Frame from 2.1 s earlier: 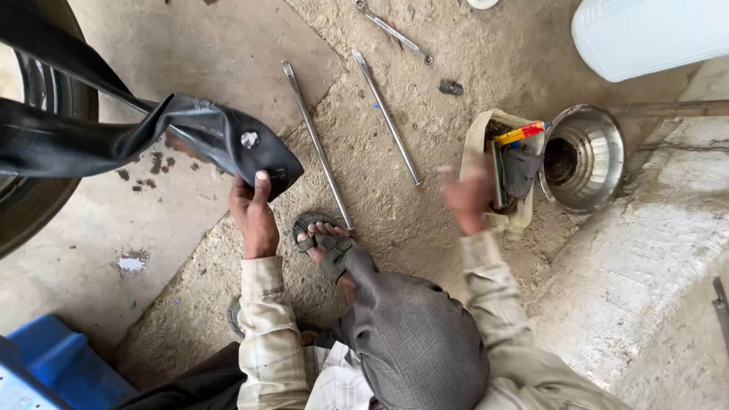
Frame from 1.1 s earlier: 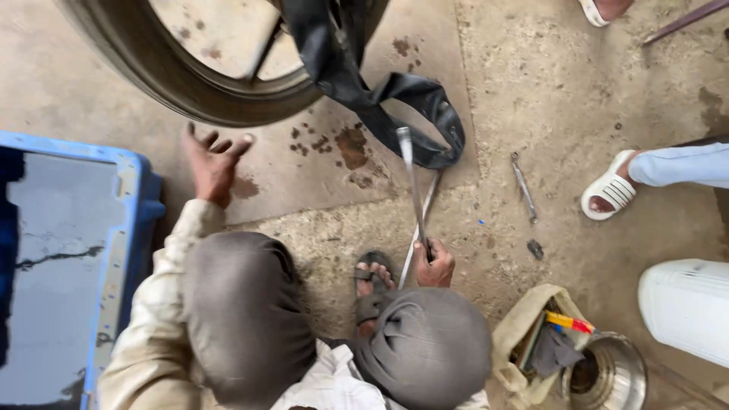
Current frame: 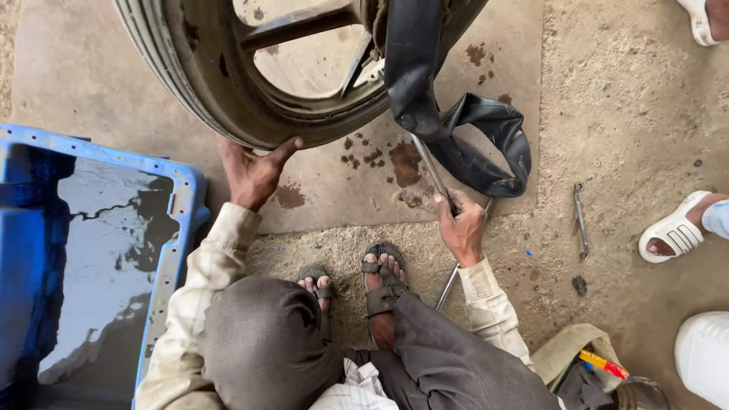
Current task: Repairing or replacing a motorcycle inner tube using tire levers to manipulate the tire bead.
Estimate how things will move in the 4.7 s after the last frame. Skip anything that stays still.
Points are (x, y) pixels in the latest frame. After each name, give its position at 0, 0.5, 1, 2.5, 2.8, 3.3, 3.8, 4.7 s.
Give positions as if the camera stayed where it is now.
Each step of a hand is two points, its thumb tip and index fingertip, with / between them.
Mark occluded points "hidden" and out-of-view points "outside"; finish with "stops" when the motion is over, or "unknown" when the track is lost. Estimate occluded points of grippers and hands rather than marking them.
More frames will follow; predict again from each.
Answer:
steel tire lever: (433, 171) (394, 137) (395, 117) (345, 176) (387, 175) (371, 186) (345, 191) (269, 178)
motorcycle wheel with tire: (296, 57) (311, 41) (317, 47) (309, 38) outside outside outside (348, 31)
left hand: (303, 143)/(268, 110) (267, 72)/outside (284, 82)/(211, 26) (281, 89)/(213, 71) (265, 81)/(206, 23) (257, 105)/(197, 42) (256, 72)/(183, 22) (280, 117)/(193, 56)
right hand: (439, 197)/(444, 197) (433, 180)/(439, 173) (449, 132)/(459, 127) (360, 235)/(361, 225) (417, 219)/(411, 211) (385, 228)/(381, 217) (344, 228)/(340, 196) (240, 192)/(226, 184)

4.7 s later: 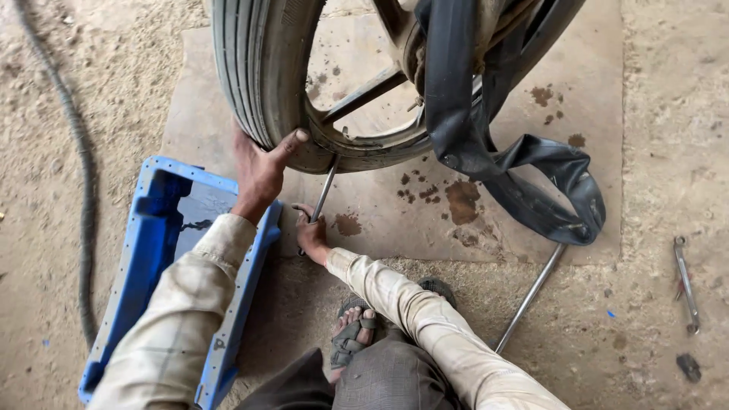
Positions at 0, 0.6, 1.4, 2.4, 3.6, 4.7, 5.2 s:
black rubber inner tube: (478, 159) (478, 159) (478, 159) (309, 201) (414, 177) (302, 131) (305, 136)
steel tire lever: (322, 199) (307, 200) (337, 185) stops
motorcycle wheel with tire: (364, 68) (323, 61) (371, 110) stops
left hand: (304, 135)/(255, 94) (273, 141)/(236, 123) (435, 178)/(423, 166) (231, 109)/(251, 124) unknown
right hand: (304, 212)/(294, 204) (280, 229)/(301, 226) (526, 163)/(555, 150) (478, 67)/(508, 54) (556, 80)/(583, 73) (266, 232)/(276, 175) (285, 223)/(292, 182)

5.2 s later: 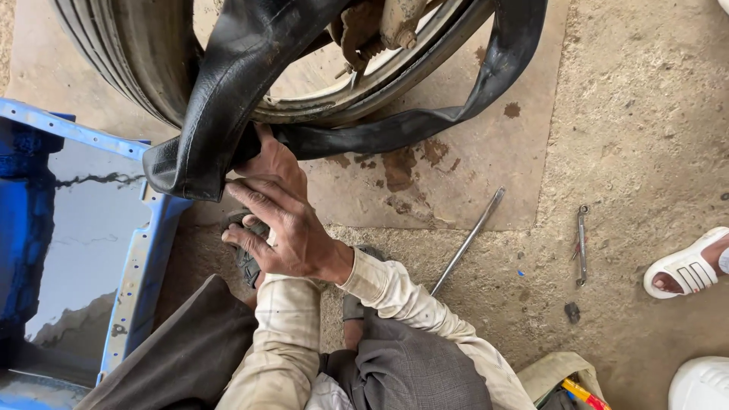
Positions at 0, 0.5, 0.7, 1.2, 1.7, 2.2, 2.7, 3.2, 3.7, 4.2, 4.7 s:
black rubber inner tube: (233, 97) (234, 100) (246, 101) (350, 126) (375, 123) (370, 131) (220, 74) (254, 92) (277, 86) (425, 140) (416, 139)
small metal valve nut: hidden hidden hidden hidden (549, 311) (665, 296) (458, 179) (300, 86) hidden hidden hidden
left hand: (219, 157)/(223, 142) (251, 109)/(239, 123) (258, 112)/(239, 132) (275, 92)/(260, 96) (269, 102)/(260, 106) (282, 95)/(257, 113) (287, 98)/(263, 113) (303, 106)/(292, 104) (305, 116)/(286, 109) (332, 114)/(313, 113) (325, 113)/(301, 113)
right hand: (222, 241)/(227, 183) (233, 220)/(235, 171) (255, 214)/(258, 172) (476, 232)/(487, 224) (542, 313)/(551, 312) (677, 315)/(679, 319) (464, 182)/(463, 172) (313, 92)/(305, 82) (307, 100)/(299, 92) (310, 100)/(308, 90) (306, 100)/(305, 90)

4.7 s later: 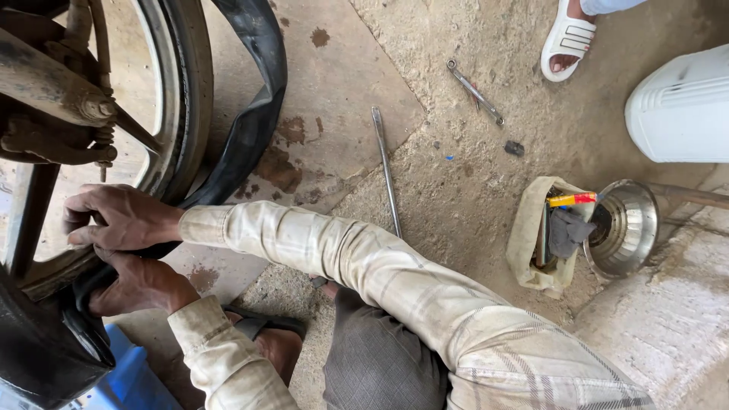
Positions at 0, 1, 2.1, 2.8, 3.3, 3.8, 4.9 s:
black rubber inner tube: (228, 171) (223, 173) (11, 313) outside stops
left hand: (94, 239)/(87, 252) (88, 243)/(95, 257) (94, 237)/(102, 241) (88, 242)/(93, 245) (88, 239)/(95, 237) (89, 235)/(93, 234) (82, 236)/(88, 238)
right hand: (64, 246)/(70, 234) (55, 245)/(57, 220) (115, 243)/(78, 215) (125, 245)/(69, 218) (122, 233)/(81, 209) (116, 232)/(73, 205) (75, 221)/(74, 217)

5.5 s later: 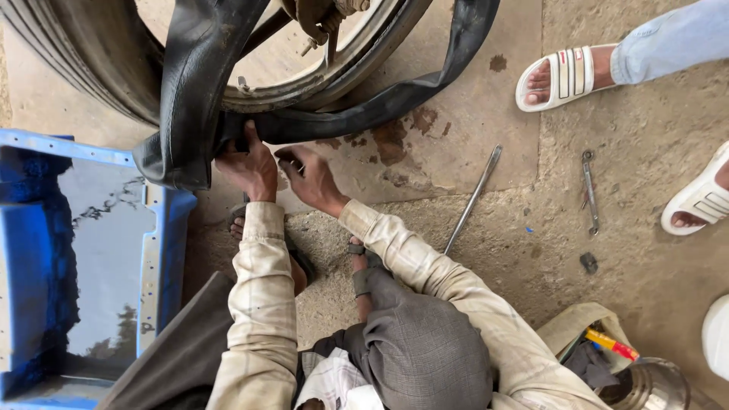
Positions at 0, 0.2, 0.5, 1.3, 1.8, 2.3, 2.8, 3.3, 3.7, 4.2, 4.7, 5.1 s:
black rubber inner tube: (191, 108) (190, 107) (192, 96) (192, 96) (192, 96) (168, 114) (169, 111) (190, 130) (202, 119) (204, 117) (221, 118) (218, 119)
steel tire lever: (247, 177) (248, 171) (250, 162) (283, 162) (305, 188) (455, 215) (468, 93) stops
left hand: (250, 121)/(245, 130) (247, 120)/(242, 131) (221, 147)/(193, 144) (222, 147)/(180, 141) (204, 155)/(195, 145) (281, 146)/(274, 144) (309, 152)/(297, 146) (327, 152)/(307, 122) (329, 152)/(318, 132) (324, 151)/(309, 126) (323, 153)/(308, 131) (323, 152)/(309, 117)
right hand: (284, 160)/(282, 150) (278, 183)/(274, 173) (254, 178)/(259, 150) (290, 185)/(295, 165) (314, 223)/(321, 216) (445, 227)/(458, 206) (343, 123)/(337, 81) (344, 127)/(355, 103) (350, 131)/(359, 121) (408, 72)/(389, 76) (356, 36)/(375, 42) (315, 115)/(319, 76)

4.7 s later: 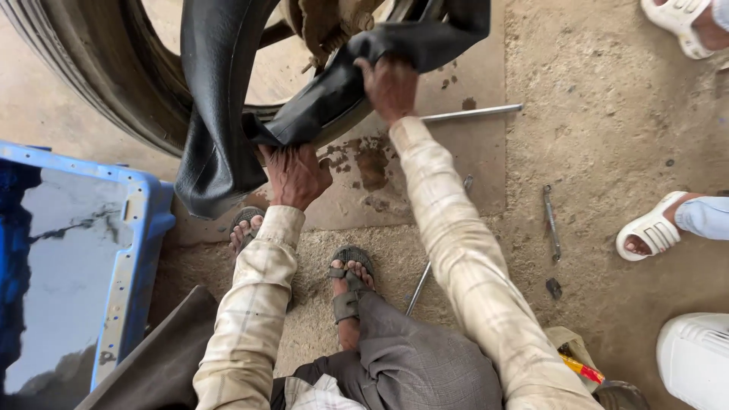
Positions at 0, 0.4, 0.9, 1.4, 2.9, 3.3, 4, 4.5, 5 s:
black rubber inner tube: (226, 120) (228, 118) (223, 114) (212, 108) (210, 74) (224, 79) (225, 89) (229, 73) (235, 62)
motorcycle wheel with tire: (251, 63) (255, 62) (240, 61) (239, 46) (254, 53) (246, 43) (251, 53) (250, 49) (261, 47)
left hand: (322, 163)/(308, 141) (322, 161)/(312, 127) (334, 165)/(303, 132) (333, 161)/(303, 143) (270, 135)/(245, 147) (260, 136)/(255, 124) (278, 140)/(282, 99) (284, 137)/(275, 126) (286, 136)/(284, 117)
right hand: (360, 60)/(375, 68) (321, 124)/(329, 88) (284, 105)/(301, 101) (282, 116)/(287, 127) (366, 129)/(362, 139) (363, 65)/(378, 76) (309, 148)/(314, 90) (314, 136)/(319, 124) (282, 102)/(293, 83)

